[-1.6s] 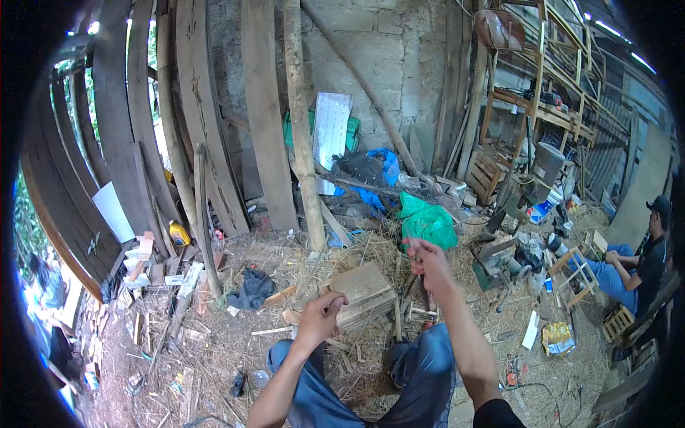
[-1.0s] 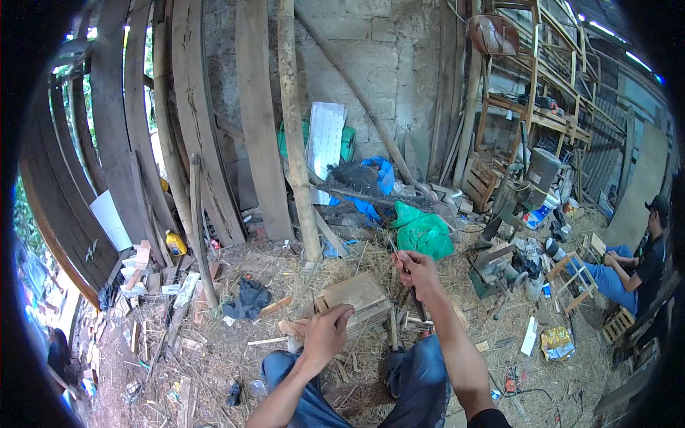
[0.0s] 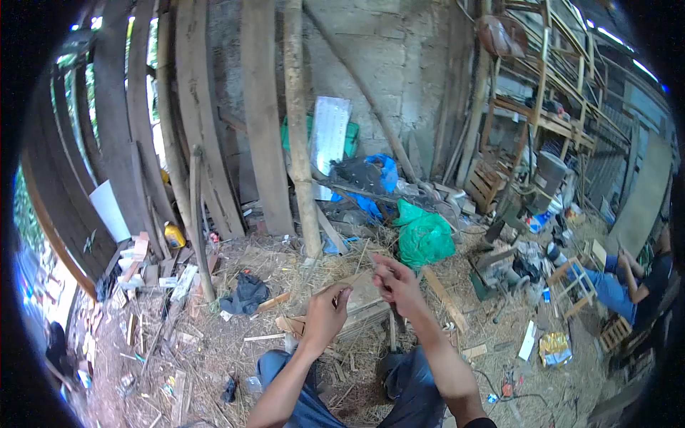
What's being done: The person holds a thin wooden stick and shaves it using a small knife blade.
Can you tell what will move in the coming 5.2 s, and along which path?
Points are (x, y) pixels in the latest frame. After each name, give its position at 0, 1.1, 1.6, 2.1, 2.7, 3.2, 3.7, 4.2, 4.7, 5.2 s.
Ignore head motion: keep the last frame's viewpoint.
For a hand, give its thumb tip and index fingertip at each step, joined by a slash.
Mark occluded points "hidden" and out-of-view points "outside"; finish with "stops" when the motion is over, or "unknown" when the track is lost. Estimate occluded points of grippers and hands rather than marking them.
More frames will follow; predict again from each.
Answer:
small knife with dark handle: (387, 287) (387, 297) (381, 291) (389, 296) (399, 293) (393, 304) (388, 299) (407, 293) (400, 291) (386, 307)
thin wooden stick: (356, 267) (362, 281) (360, 268) (367, 273) (366, 285) (360, 296) (359, 295) (356, 290) (368, 297) (362, 288)
left hand: (347, 291)/(348, 288) (357, 300)/(360, 298) (351, 290)/(352, 286) (361, 297)/(363, 290) (355, 315)/(358, 313) (354, 320)/(358, 321) (351, 322)/(353, 318) (340, 318)/(343, 316) (350, 326)/(353, 322) (351, 314)/(354, 314)
right hand: (383, 265)/(375, 260) (373, 277)/(368, 285) (377, 272)/(369, 271) (381, 273)/(371, 273) (394, 271)/(385, 272) (384, 282)/(377, 286) (376, 280)/(368, 285) (402, 266)/(391, 265) (392, 269)/(384, 273) (373, 287)/(366, 292)

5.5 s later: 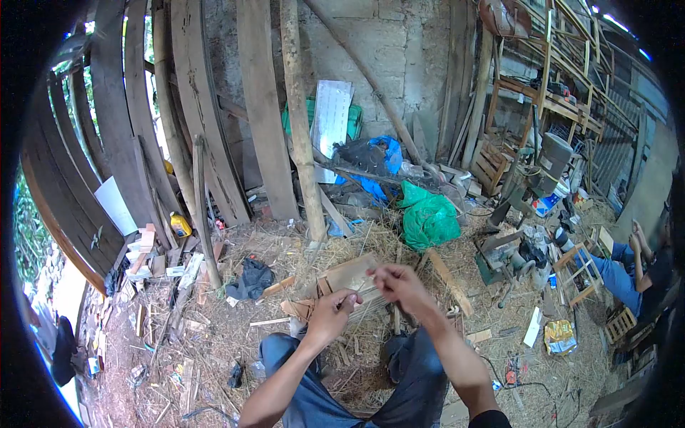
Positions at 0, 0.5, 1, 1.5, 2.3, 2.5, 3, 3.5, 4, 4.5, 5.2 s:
small knife with dark handle: (387, 289) (381, 282) (386, 281) (414, 266) (392, 268) (400, 268) (403, 259) (394, 271) (429, 253) (402, 269) (393, 280)
thin wooden stick: (360, 270) (357, 271) (353, 274) (369, 278) (359, 270) (363, 276) (364, 275) (362, 281) (360, 286) (367, 279) (365, 269)
left hand: (353, 299)/(357, 302) (350, 295)/(354, 296) (343, 302)/(346, 303) (355, 306)/(357, 308) (343, 293)/(346, 295) (346, 302)/(348, 306) (346, 306)/(350, 306) (339, 305)/(342, 306) (335, 312)/(341, 318) (342, 304)/(346, 308) (356, 293)/(357, 295)
right hand: (383, 266)/(374, 270) (369, 266)/(362, 271) (380, 262)/(371, 260) (404, 244)/(398, 251) (381, 247)/(373, 250) (392, 242)/(384, 248) (391, 235)/(384, 241) (387, 249)/(377, 249) (425, 223)/(416, 225) (391, 244)/(381, 243) (380, 260)/(373, 262)

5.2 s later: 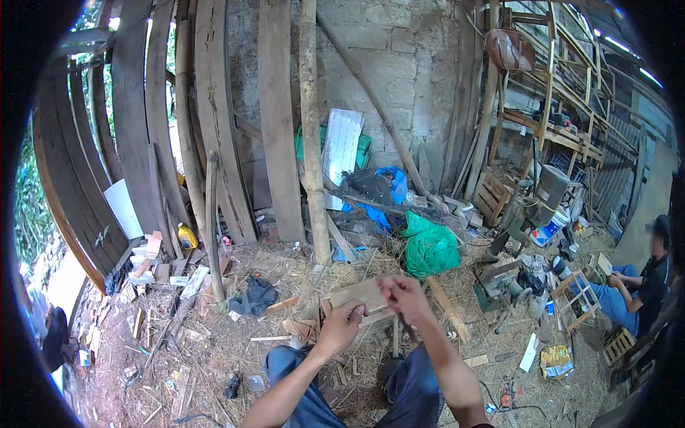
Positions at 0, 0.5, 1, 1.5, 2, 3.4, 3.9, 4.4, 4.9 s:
small knife with dark handle: (396, 300) (417, 286) (413, 295) (396, 310) (411, 312) (389, 303) (389, 307) (388, 303) (388, 301)
thin wooden stick: (371, 289) (379, 296) (372, 285) (357, 257) (331, 256) (369, 284) (375, 294) (375, 287) (371, 281)
left hand: (362, 310)/(363, 312) (361, 320)/(363, 322) (366, 305)/(368, 305) (362, 286)/(366, 281) (325, 260)/(328, 258) (360, 302)/(363, 302) (369, 309)/(367, 306) (369, 307)/(367, 303) (363, 309)/(360, 308)
right hand: (385, 282)/(378, 283) (412, 265)/(405, 268) (398, 278)/(398, 273) (375, 302)/(372, 295) (389, 300)/(388, 303) (382, 288)/(372, 283) (378, 295)/(374, 299) (381, 285)/(377, 289) (377, 284)/(374, 288)

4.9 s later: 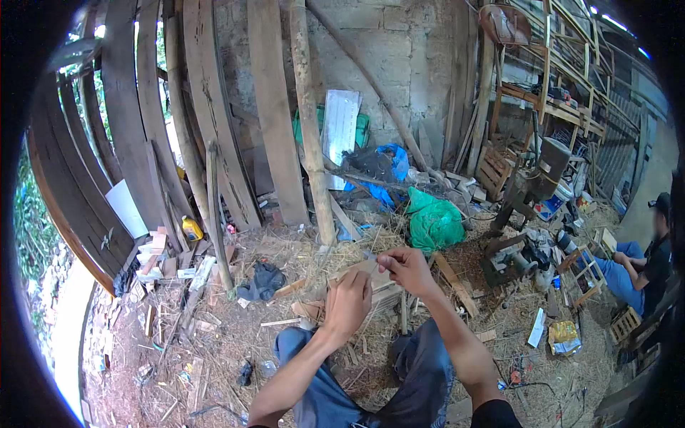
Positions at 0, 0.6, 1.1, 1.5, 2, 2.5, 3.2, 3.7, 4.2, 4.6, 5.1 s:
small knife with dark handle: (393, 274) (381, 263) (380, 264) (402, 249) (404, 246) (389, 256) (387, 257) (381, 259) (395, 267) (412, 267) (415, 266)
thin wooden stick: (375, 255) (378, 218) (366, 241) (365, 252) (365, 253) (365, 242) (362, 244) (366, 242) (369, 244) (378, 253) (370, 263)
left hand: (368, 283)/(366, 282) (367, 262)/(366, 260) (363, 266)/(362, 263) (360, 274)/(359, 273) (360, 275)/(359, 274) (361, 270)/(362, 269) (358, 269)/(359, 270) (363, 268)/(361, 266) (362, 276)/(361, 274) (370, 284)/(367, 281) (368, 296)/(368, 297)
right hand: (382, 258)/(378, 262) (371, 251)/(366, 251) (372, 254)/(369, 257) (395, 237)/(392, 240) (401, 233)/(398, 237) (381, 243)/(381, 249) (381, 245)/(379, 248) (372, 249)/(371, 254) (386, 250)/(384, 256) (401, 249)/(399, 254) (405, 251)/(403, 256)

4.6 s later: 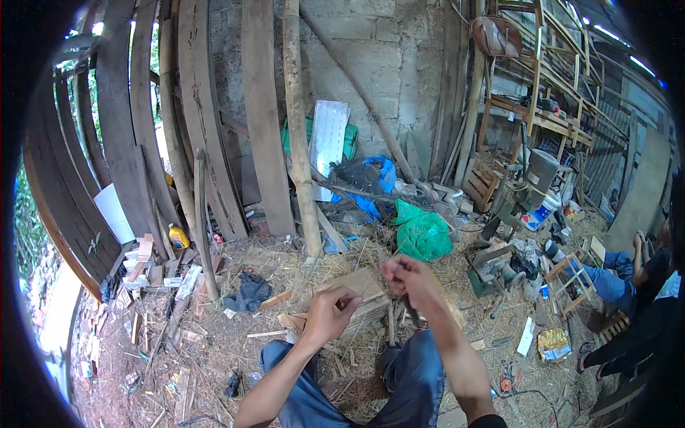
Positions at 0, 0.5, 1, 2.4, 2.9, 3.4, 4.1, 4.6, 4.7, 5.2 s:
small knife with dark handle: (399, 281) (402, 281) (412, 270) (399, 290) (399, 296) (415, 284) (411, 281) stops
thin wooden stick: (365, 267) (357, 278) (349, 291) (367, 275) (367, 277) (361, 265) (353, 267) (362, 274) stops
left hand: (358, 299)/(355, 296) (355, 310)/(355, 311) (342, 324)/(339, 322) (366, 306)/(370, 304) (372, 303)/(375, 304) (359, 303)/(362, 303) (357, 299)/(360, 296) (365, 299)/(368, 296) (362, 302)/(365, 298) (358, 299)/(360, 296)
right hand: (388, 264)/(386, 268) (392, 266)/(390, 271) (405, 251)/(404, 256) (392, 276)/(388, 283) (393, 282)/(386, 284) (410, 265)/(402, 264) (406, 263)/(398, 265) (400, 258)/(393, 263) (407, 256)/(401, 259) (403, 258)/(396, 259)

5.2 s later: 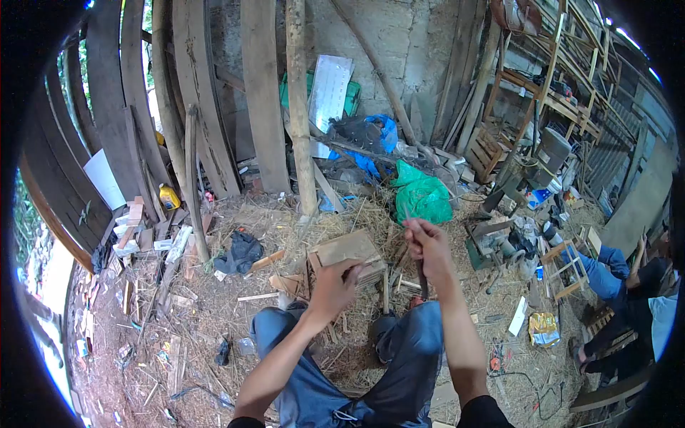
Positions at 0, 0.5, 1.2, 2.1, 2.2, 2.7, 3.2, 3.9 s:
small knife with dark handle: (415, 249) (386, 267) (390, 264) (408, 251) (388, 262) (392, 258) (409, 247) (398, 257)
thin wooden stick: (362, 241) (366, 251) (355, 236) stops
left hand: (360, 267)/(361, 263) (363, 266)/(366, 260) (351, 273)/(357, 264) (351, 274)/(355, 269) (354, 269)/(357, 265) (355, 270)/(357, 268) (347, 272)/(350, 270) (354, 272)/(358, 270)
right hand: (411, 223)/(403, 224) (377, 252)/(369, 255) (381, 247)/(373, 250) (403, 229)/(396, 235) (385, 241)/(378, 246) (384, 237)/(378, 246) (405, 226)/(398, 229) (391, 237)/(384, 242)

